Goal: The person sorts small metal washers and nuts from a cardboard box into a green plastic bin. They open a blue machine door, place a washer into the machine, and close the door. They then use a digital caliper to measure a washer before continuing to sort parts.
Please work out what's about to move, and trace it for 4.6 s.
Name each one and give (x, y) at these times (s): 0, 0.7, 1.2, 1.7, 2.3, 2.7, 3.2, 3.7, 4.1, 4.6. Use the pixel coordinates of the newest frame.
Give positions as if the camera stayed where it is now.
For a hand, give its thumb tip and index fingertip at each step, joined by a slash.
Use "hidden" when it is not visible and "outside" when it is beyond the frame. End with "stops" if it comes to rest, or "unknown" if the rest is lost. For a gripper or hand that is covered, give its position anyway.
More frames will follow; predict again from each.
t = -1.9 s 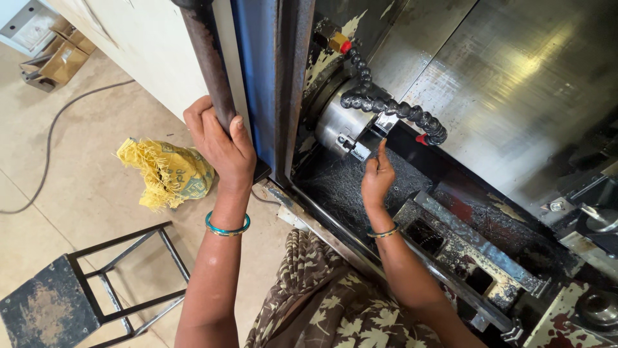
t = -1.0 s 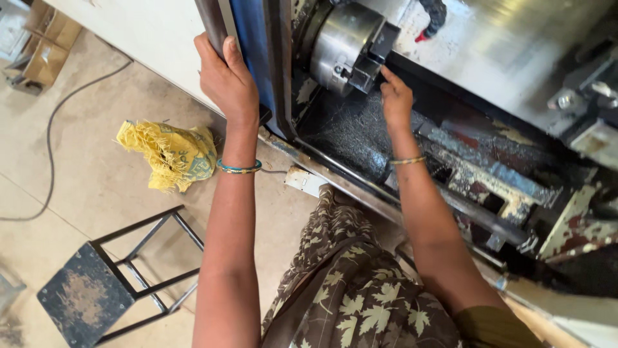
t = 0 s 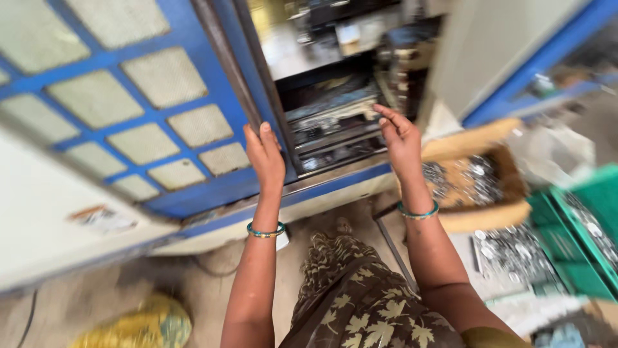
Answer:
blue sliding machine door: (97, 99) (229, 80) (250, 74) (264, 63) (269, 66) (189, 101) (192, 107) (238, 57) (230, 62) (230, 55)
left hand: (265, 125)/(266, 125) (378, 103)/(372, 101) (390, 95)/(381, 93) (399, 94)/(383, 87) (391, 93)/(373, 90) (389, 96)/(371, 92) (387, 99)/(367, 93) (393, 90)/(373, 81) (399, 109)/(379, 95) (399, 111)/(381, 99)
right hand: (382, 120)/(377, 107) (491, 136)/(525, 102) (556, 133)/(592, 98) (574, 106)/(583, 67) (504, 140)/(506, 108) (482, 139)/(484, 107) (477, 141)/(475, 107) (449, 145)/(447, 117) (359, 155)/(368, 145) (321, 173)/(328, 150)

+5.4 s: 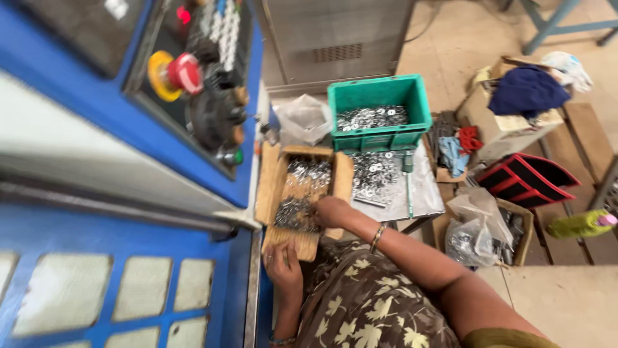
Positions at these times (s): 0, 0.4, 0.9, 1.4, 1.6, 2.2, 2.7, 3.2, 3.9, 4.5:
small metal washer: (313, 213) (311, 215) (319, 231) (318, 216) (319, 214) (317, 216) (312, 222) (334, 134) hidden hidden
left hand: (288, 243)/(285, 239) (310, 218)/(313, 210) (312, 224)/(315, 220) (307, 219)/(314, 208) (311, 220)/(321, 213) (310, 223)/(318, 215) (306, 227)/(314, 219) (287, 231)/(290, 226) (297, 248)/(287, 230) (299, 256)/(287, 235)
right hand: (310, 221)/(314, 217) (318, 213)/(311, 208) (321, 224)/(311, 215) (321, 222)/(314, 206) (323, 217)/(320, 208) (320, 214)/(319, 210) (314, 222)/(310, 213) (334, 138)/(334, 130) (318, 223)/(303, 222) (316, 215)/(310, 214)

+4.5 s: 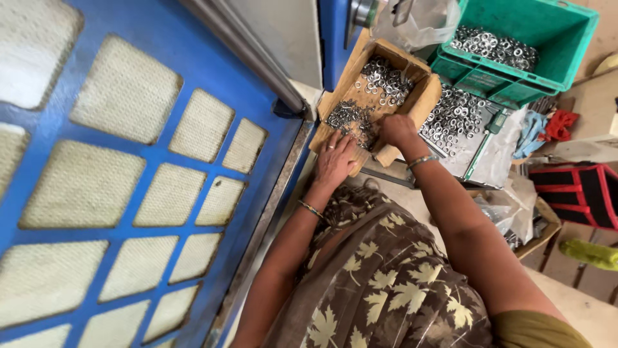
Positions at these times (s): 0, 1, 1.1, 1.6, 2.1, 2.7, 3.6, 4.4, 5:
small metal washer: hidden hidden hidden hidden hidden (370, 135) (372, 127) (370, 123) (408, 112)
left hand: (356, 164)/(355, 138) (365, 158)/(358, 125) (364, 160)/(357, 127) (362, 159)/(357, 132) (363, 161)/(357, 136) (362, 163)/(357, 140) (370, 130)/(368, 121) (368, 119)/(367, 122) (362, 129)/(359, 129)
right hand: (384, 130)/(378, 125) (374, 130)/(373, 121) (372, 135)/(368, 131) (377, 133)/(365, 132) (379, 151)/(378, 151) (375, 143)/(370, 141) (377, 129)/(375, 124) (369, 126)/(372, 120) (417, 112)/(411, 107)

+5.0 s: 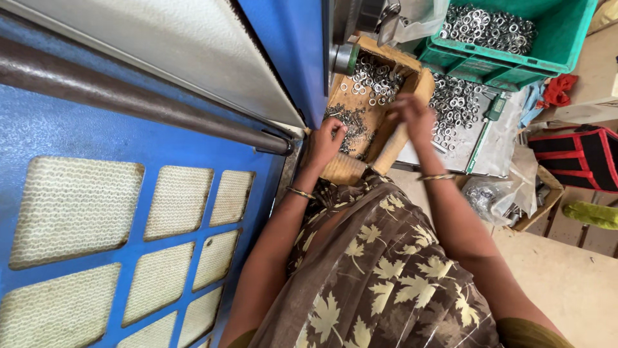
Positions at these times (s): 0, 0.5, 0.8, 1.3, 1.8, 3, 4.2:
small metal washer: hidden hidden hidden hidden (373, 121) (404, 33) hidden
left hand: (345, 129)/(342, 129) (343, 142)/(341, 140) (344, 141)/(340, 139) (345, 140)/(341, 138) (345, 140)/(341, 139) (350, 139)/(349, 137) (352, 147)/(342, 120)
right hand: (404, 106)/(398, 101) (439, 89)/(436, 83) (374, 127)/(376, 121) (373, 124)/(377, 116) (378, 121)/(380, 118) (407, 38)/(411, 39) (353, 108)/(351, 98)

